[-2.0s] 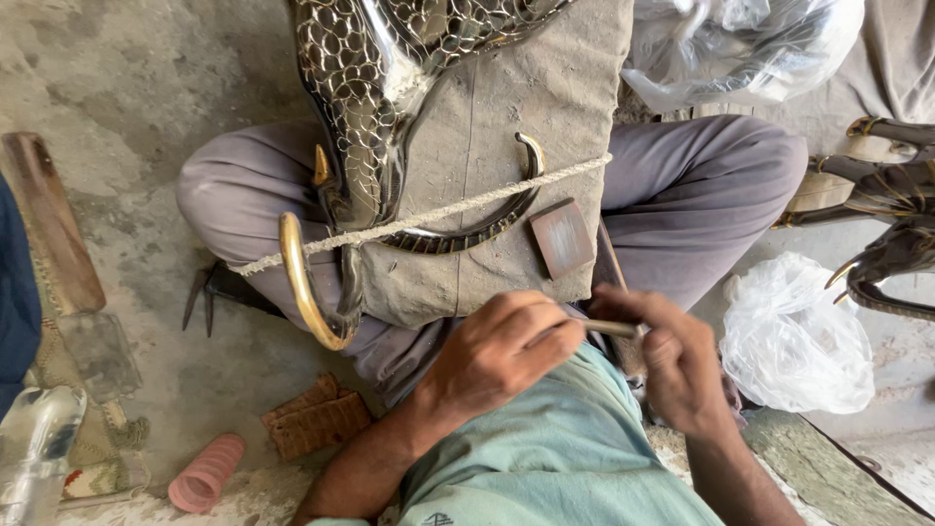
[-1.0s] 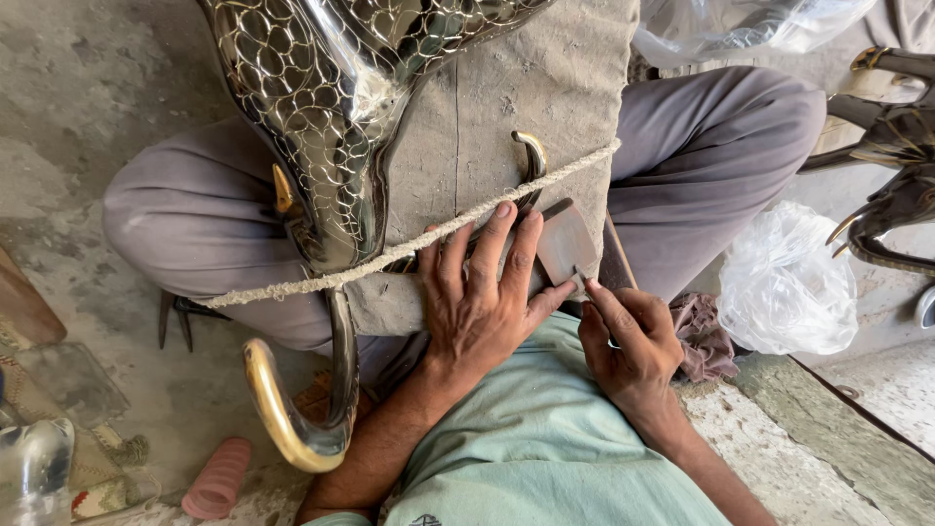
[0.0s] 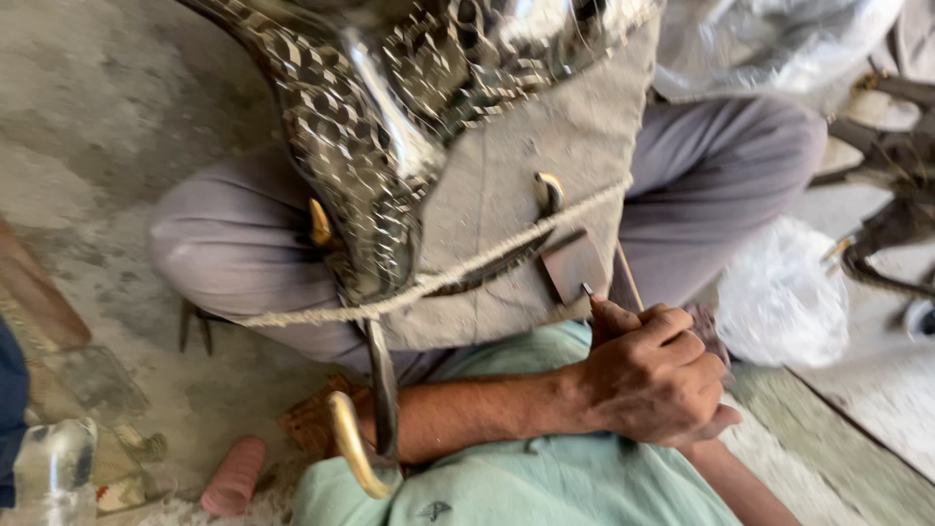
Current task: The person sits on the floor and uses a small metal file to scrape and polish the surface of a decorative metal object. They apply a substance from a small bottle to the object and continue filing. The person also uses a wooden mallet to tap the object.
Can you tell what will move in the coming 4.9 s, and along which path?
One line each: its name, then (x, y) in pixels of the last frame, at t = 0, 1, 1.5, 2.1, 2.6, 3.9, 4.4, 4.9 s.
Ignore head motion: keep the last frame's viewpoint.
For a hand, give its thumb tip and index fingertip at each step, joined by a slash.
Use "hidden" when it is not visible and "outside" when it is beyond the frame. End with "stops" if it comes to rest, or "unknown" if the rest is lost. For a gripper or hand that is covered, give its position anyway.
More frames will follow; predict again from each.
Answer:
small metal file (engraving tool): (590, 294) (581, 288) (586, 261) (592, 282) (593, 292) (589, 260) (588, 303) (596, 257)
left hand: (738, 422)/(694, 377) (723, 390)/(661, 374) (720, 410)/(648, 392) (722, 408)/(658, 389) (726, 415)/(656, 395) (729, 408)/(668, 389) (725, 400)/(665, 378) (739, 407)/(675, 388)
right hand: (650, 309)/(670, 332) (680, 323)/(674, 336) (688, 321)/(684, 336) (677, 319)/(678, 342) (666, 296)/(676, 330) (672, 301)/(678, 324) (679, 303)/(682, 321) (680, 299)/(681, 315)

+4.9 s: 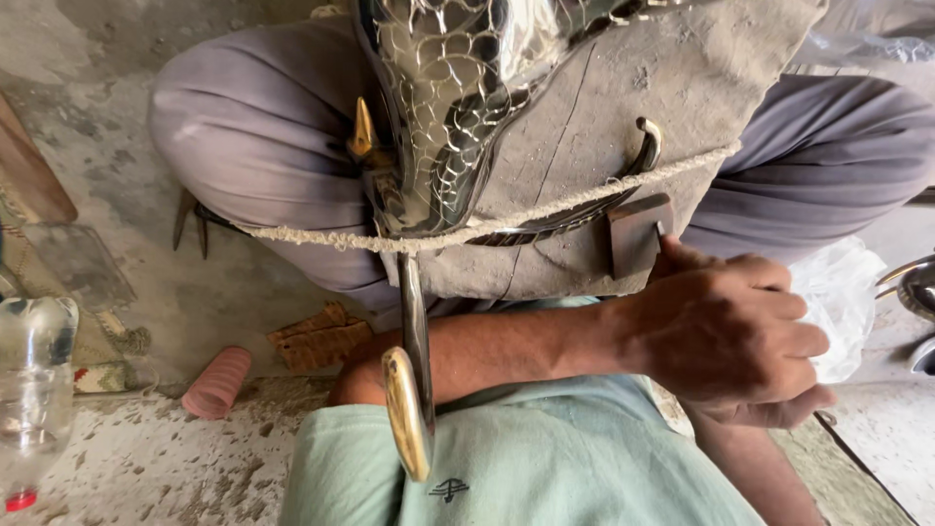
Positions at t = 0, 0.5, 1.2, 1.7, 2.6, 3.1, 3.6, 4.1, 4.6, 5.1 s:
small metal file (engraving tool): (662, 232) (643, 272) (643, 264) (658, 287) (634, 294) (638, 269) (641, 280) (634, 295) (627, 313) (648, 249)
left hand: (806, 425)/(726, 388) (803, 432)/(712, 388) (797, 430)/(710, 386) (789, 478)/(721, 414) (747, 512)/(716, 434) (762, 438)/(687, 405) (754, 433)/(688, 399) (778, 462)/(732, 419) (770, 461)/(717, 422) (759, 446)/(717, 403)
right hand: (733, 294)/(728, 310) (744, 296)/(739, 308) (749, 302)/(742, 309) (713, 274)/(715, 277) (635, 331)/(648, 299) (696, 306)/(707, 331) (733, 321)/(718, 327) (854, 372)/(812, 362) (663, 319)/(667, 331) (706, 321)/(710, 333)

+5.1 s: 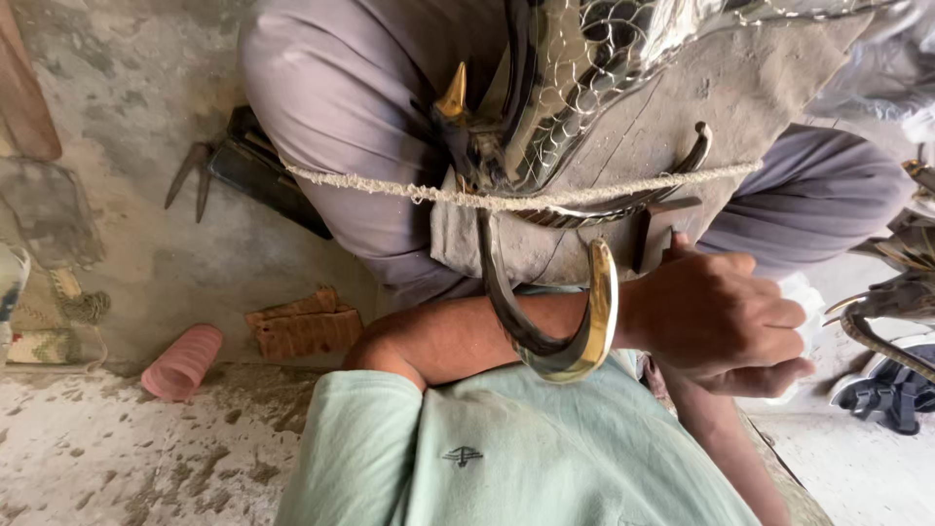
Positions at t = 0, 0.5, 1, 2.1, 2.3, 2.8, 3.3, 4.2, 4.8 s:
small metal file (engraving tool): (673, 232) (667, 277) (672, 235) (652, 273) (664, 224) (662, 231) (662, 281) (654, 277) (644, 278)
left hand: (788, 400)/(738, 370) (813, 404)/(747, 373) (783, 411)/(723, 372) (782, 392)/(724, 361) (780, 389)/(730, 357) (809, 378)/(738, 348) (770, 480)/(724, 407) (756, 477)/(721, 391) (796, 413)/(720, 371)
right hand: (712, 306)/(715, 318) (721, 255)/(728, 263) (695, 245)/(705, 245) (728, 247)/(750, 232) (718, 269)/(739, 252) (710, 264)/(737, 241) (651, 299)/(675, 269) (693, 294)/(725, 301) (707, 292)/(726, 315)

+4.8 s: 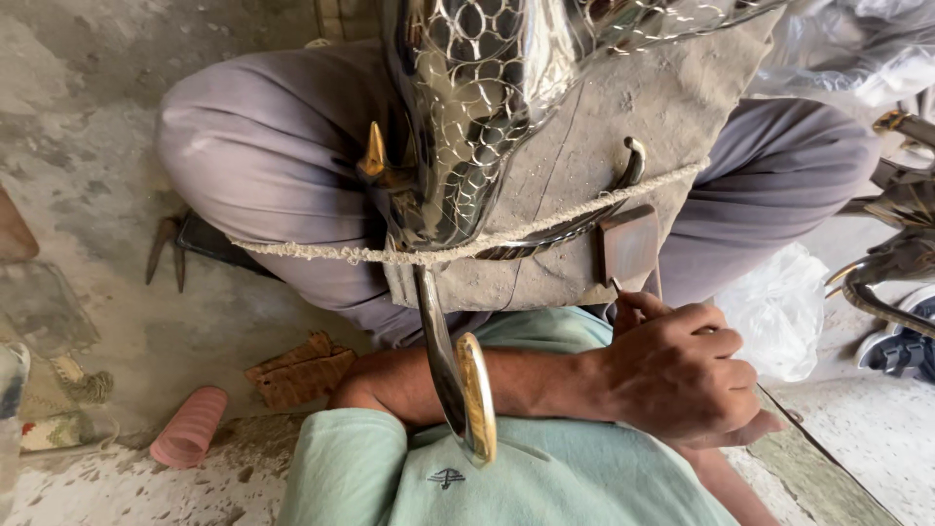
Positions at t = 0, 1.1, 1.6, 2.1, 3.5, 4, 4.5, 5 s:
small metal file (engraving tool): (619, 291) (668, 281) (727, 313) outside hidden hidden hidden hidden
small white bottle with yellow cap: hidden (63, 112) (47, 137) outside (681, 331) (670, 320) (671, 386) (666, 385)
left hand: (782, 419)/(704, 380) (580, 459)/(581, 419) (42, 133)/outside outside (635, 326)/(617, 301) (632, 305)/(633, 272) (658, 398)/(684, 375) (654, 403)/(668, 367)
right hand: (689, 294)/(711, 315) (653, 280)/(675, 266) (723, 303)/(731, 296) outside (645, 346)/(687, 309) (633, 334)/(666, 300) (608, 365)/(651, 331) (604, 369)/(646, 335)

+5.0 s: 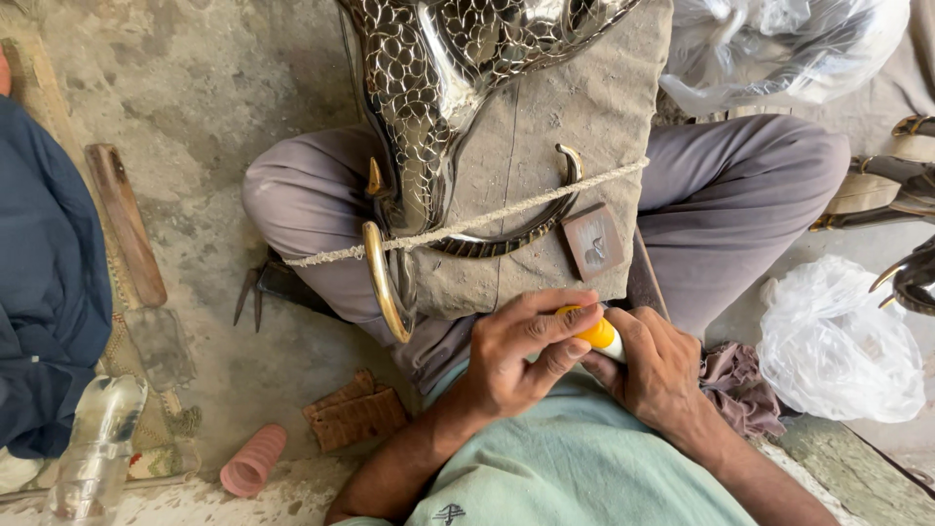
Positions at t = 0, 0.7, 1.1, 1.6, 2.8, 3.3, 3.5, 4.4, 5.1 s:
small metal file (engraving tool): hidden hidden hidden hidden hidden hidden hidden (605, 290) (586, 252)
small white bottle with yellow cap: (605, 338) (557, 346) (257, 349) (279, 344) stops
left hand: (583, 346)/(590, 311) (557, 377)/(543, 321) (237, 332)/(215, 318) (382, 329)/(366, 328) (583, 291)/(564, 209) (577, 285)/(567, 200) (578, 286)/(567, 201) (655, 375)/(655, 354) (691, 363)/(682, 332)
right hand: (576, 352)/(605, 311) (537, 366)/(554, 320) (622, 285)/(623, 236) (646, 316)/(601, 258) (624, 298)/(596, 231) (620, 305)/(580, 239) (617, 301)/(577, 240) (597, 294)/(605, 262) (608, 273)/(625, 261)

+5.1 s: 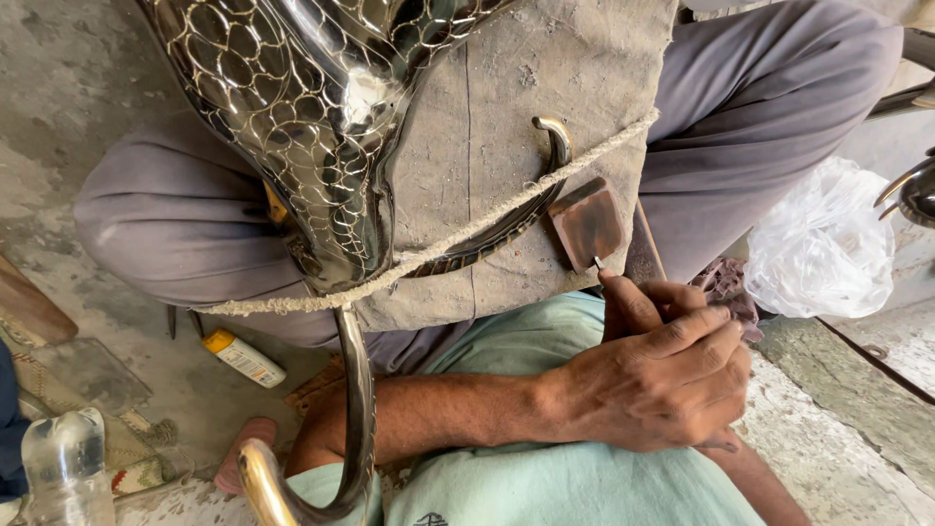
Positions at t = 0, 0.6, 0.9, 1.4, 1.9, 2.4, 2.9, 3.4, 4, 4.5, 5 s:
small metal file (engraving tool): (600, 267) (592, 268) (600, 251) (594, 274) (593, 250) (598, 281) (594, 227) (604, 274) (602, 239) (594, 282) (596, 240)
left hand: (740, 415)/(725, 368) (760, 402)/(702, 377) (763, 418)/(708, 377) (771, 409)/(702, 373) (764, 433)/(699, 387) (772, 418)/(703, 380) (778, 395)/(713, 365) (777, 413)/(703, 371) (763, 435)/(706, 379) (772, 437)/(691, 385) (783, 416)/(710, 358)
right hand: (634, 306)/(652, 282) (655, 236)/(706, 288) (679, 245)/(710, 284) (694, 251)/(718, 286) (701, 259)/(721, 292) (717, 249)/(733, 278) (714, 269)/(725, 292) (725, 270)/(730, 291) (722, 279)/(724, 296) (699, 256)/(726, 262) (630, 255)/(644, 222)

